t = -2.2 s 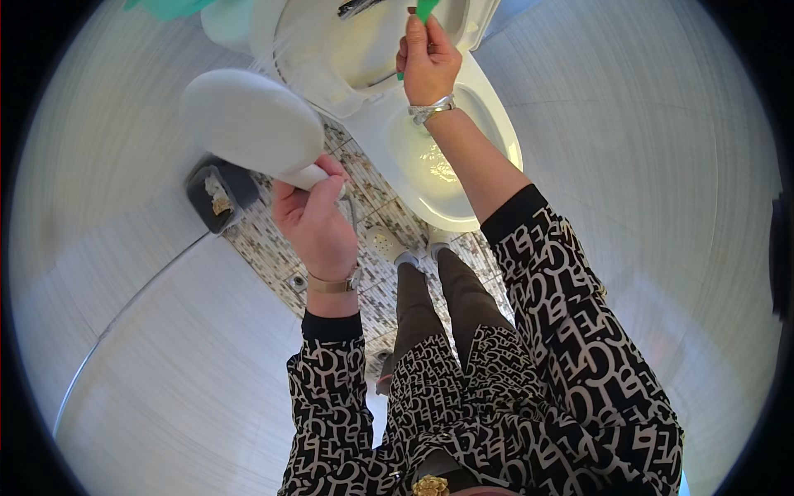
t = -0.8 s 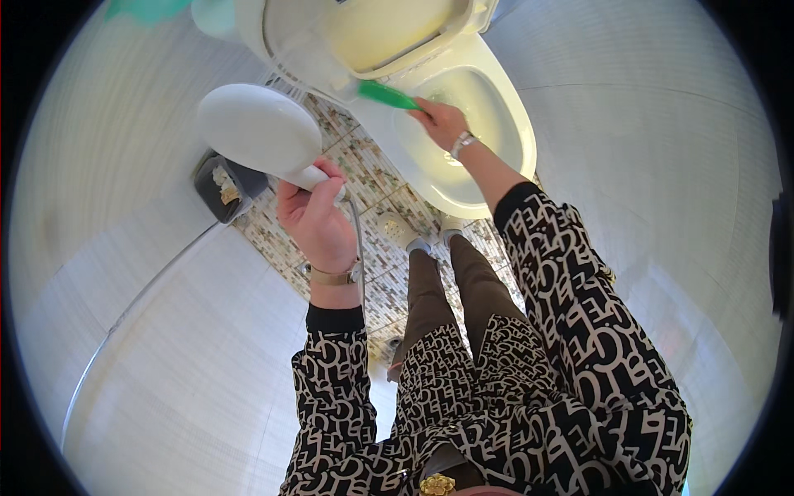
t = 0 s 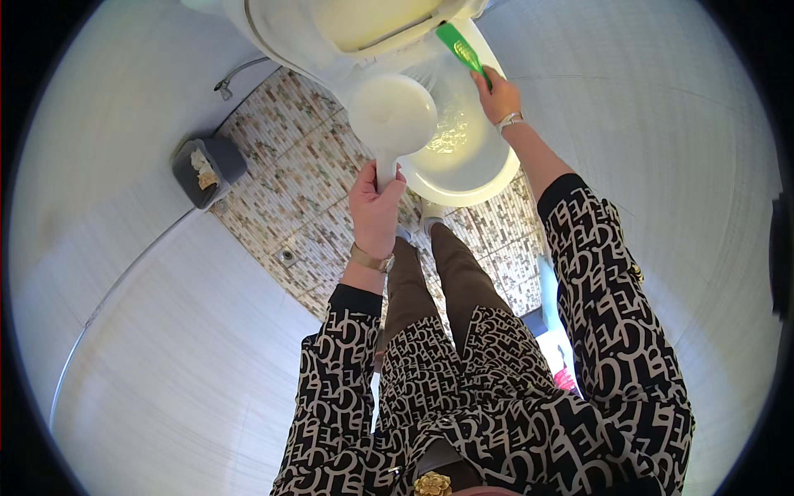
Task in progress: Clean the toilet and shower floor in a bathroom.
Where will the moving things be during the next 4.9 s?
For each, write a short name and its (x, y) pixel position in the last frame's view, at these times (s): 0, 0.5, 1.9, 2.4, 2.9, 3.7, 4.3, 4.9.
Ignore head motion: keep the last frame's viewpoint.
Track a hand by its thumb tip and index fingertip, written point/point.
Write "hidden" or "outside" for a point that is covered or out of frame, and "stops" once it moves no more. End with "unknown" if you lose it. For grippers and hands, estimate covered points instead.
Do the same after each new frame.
white handheld shower head: (392, 122) (442, 140) (391, 151) (363, 127) (320, 166) (379, 143) (398, 138) (385, 147)
green scrub brush with black bristles: (464, 52) (478, 137) (442, 166) (414, 158) (402, 78) (386, 84) (454, 75) (456, 78)
left hand: (400, 184)/(396, 163) (431, 182)/(428, 169) (392, 198)/(390, 191) (376, 170)/(370, 164) (345, 200)/(336, 191) (396, 176)/(387, 162) (410, 179)/(404, 166) (397, 187)/(390, 175)
right hand: (473, 74)/(479, 72) (486, 147)/(487, 136) (453, 172)/(453, 171) (416, 166)/(413, 165) (393, 77)/(396, 79) (399, 77)/(402, 78) (463, 97)/(463, 99) (465, 97)/(468, 100)

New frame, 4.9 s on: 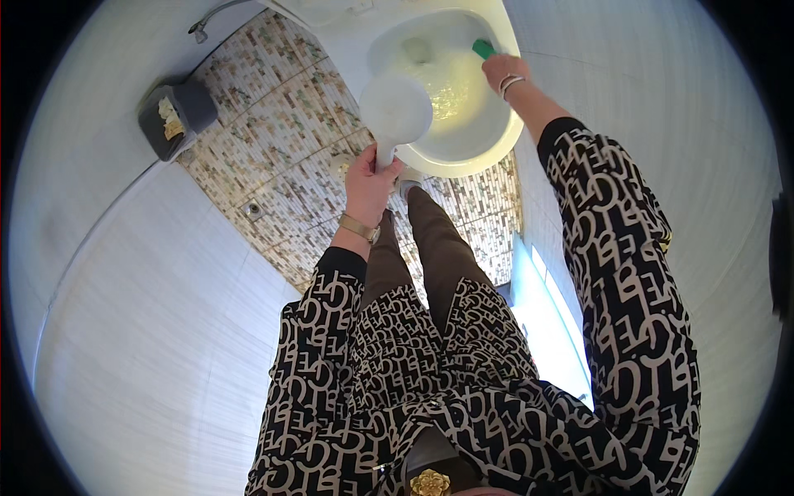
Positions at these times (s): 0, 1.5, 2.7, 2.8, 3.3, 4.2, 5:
white handheld shower head: (395, 114) (395, 129) (426, 159) (419, 165) (417, 182) (425, 203) (419, 157)
green scrub brush with black bristles: (486, 51) hidden hidden hidden (675, 110) (524, 213) (527, 216)
left hand: (401, 162)/(395, 147) (397, 184)/(391, 167) (409, 207)/(406, 188) (405, 214)/(401, 193) (398, 229)/(395, 208) (414, 243)/(412, 228) (426, 211)/(418, 197)

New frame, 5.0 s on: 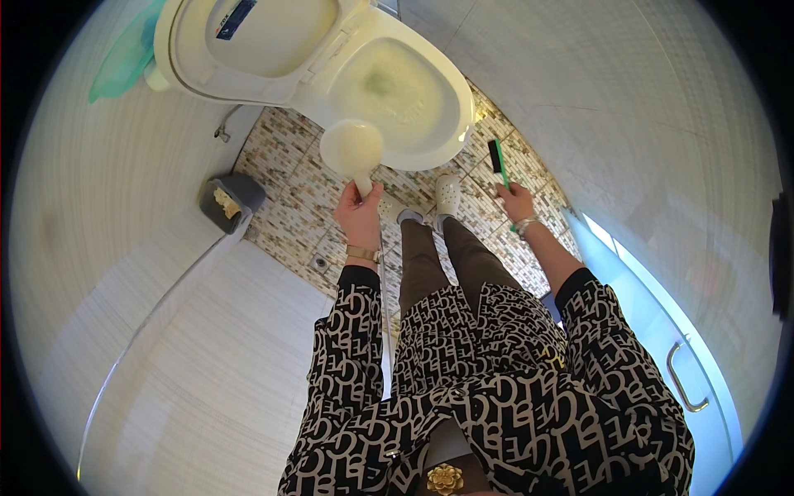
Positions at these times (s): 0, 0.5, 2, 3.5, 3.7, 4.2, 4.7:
white handheld shower head: (352, 151) (422, 116) (445, 130) (374, 108) (352, 116) (338, 123) (333, 119)
green scrub brush with black bristles: (500, 165) (448, 145) (464, 159) (440, 118) (435, 130) (385, 96) (396, 82)
left hand: (378, 186)/(369, 179) (426, 159)/(416, 152) (429, 93)/(433, 96) (386, 149)/(392, 144) (367, 153)/(371, 151) (346, 156)/(350, 153) (338, 153)/(344, 150)
right hand: (494, 188)/(495, 197) (426, 164)/(423, 163) (455, 168)/(439, 171) (440, 138)/(444, 140) (444, 140)/(443, 134) (396, 106)/(399, 108) (406, 97)/(405, 92)

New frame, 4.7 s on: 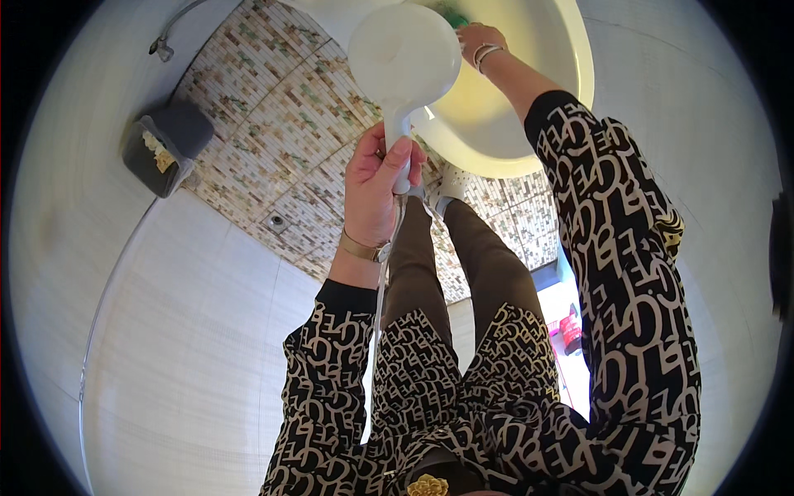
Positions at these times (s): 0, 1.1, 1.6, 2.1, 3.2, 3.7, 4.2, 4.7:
white handheld shower head: (402, 66) (357, 81) (373, 82) (382, 86) (413, 72) (351, 90) (442, 111) (541, 163)
green scrub brush with black bristles: (458, 22) (402, 53) (437, 40) (427, 29) (480, 53) (412, 100) (479, 92) (497, 102)
left hand: (399, 141)/(405, 132) (365, 154)/(369, 140) (379, 155)/(378, 141) (394, 161)/(394, 148) (413, 147)/(412, 136) (393, 148)/(396, 136) (444, 182)/(441, 170) (518, 216)/(508, 202)
right hand: (466, 48)/(463, 40) (403, 67)/(400, 64) (440, 21)/(438, 30) (421, 28)/(424, 26) (487, 73)/(480, 74) (411, 62)/(403, 65) (473, 107)/(467, 107) (518, 114)/(492, 101)

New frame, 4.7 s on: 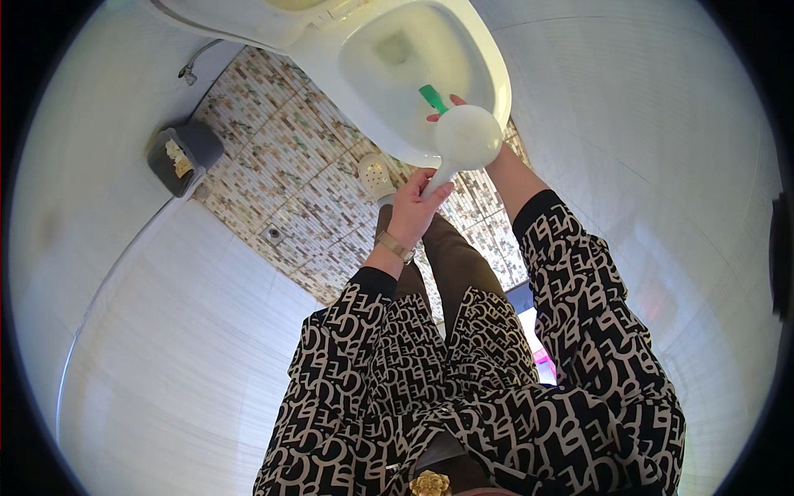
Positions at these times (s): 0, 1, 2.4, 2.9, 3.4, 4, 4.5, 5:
white handheld shower head: (465, 140) (361, 44) (417, 124) (402, 120) (426, 119) (409, 114) (404, 105) (380, 91)
green scrub brush with black bristles: (437, 103) (460, 121) (473, 98) (446, 121) (445, 138) (447, 131) (469, 110) (412, 141)
left hand: (448, 184)/(444, 176) (367, 98)/(359, 93) (417, 172)/(413, 164) (396, 181)/(394, 170) (454, 158)/(448, 146) (407, 171)/(403, 162) (418, 161)/(412, 147) (393, 154)/(393, 142)
right hand: (453, 109)/(435, 103) (476, 138)/(474, 128) (484, 115)/(483, 114) (444, 126)/(446, 126) (500, 133)/(502, 132) (457, 133)/(455, 133) (480, 112)/(480, 111) (438, 148)/(436, 146)

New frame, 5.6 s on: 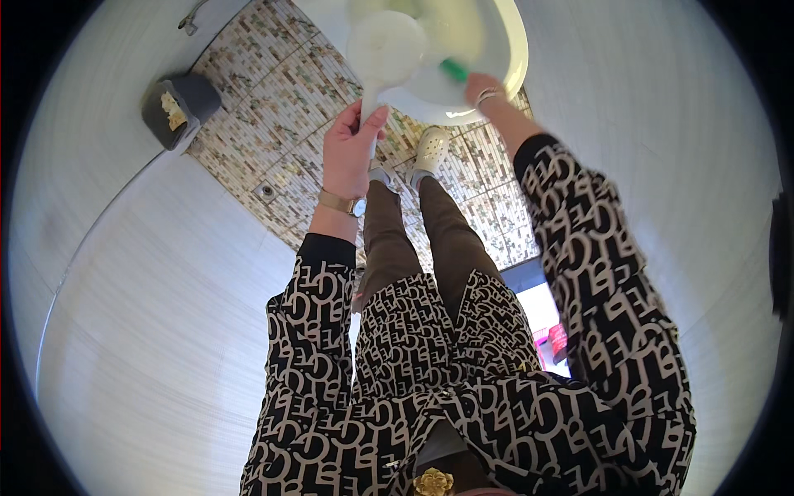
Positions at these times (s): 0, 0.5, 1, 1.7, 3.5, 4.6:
white handheld shower head: (385, 53) (406, 43) (412, 69) (372, 66) (103, 77) (315, 109)
green scrub brush with black bristles: (458, 72) (469, 79) (425, 107) (424, 102) hidden (521, 115)
left hand: (397, 103)/(395, 97) (371, 112)/(372, 107) (393, 123)/(397, 115) (359, 127)/(360, 116) (143, 132)/(134, 101) (333, 170)/(328, 141)
right hand: (481, 80)/(481, 81) (454, 88)/(457, 90) (442, 114)/(441, 109) (437, 129)/(438, 112) unknown

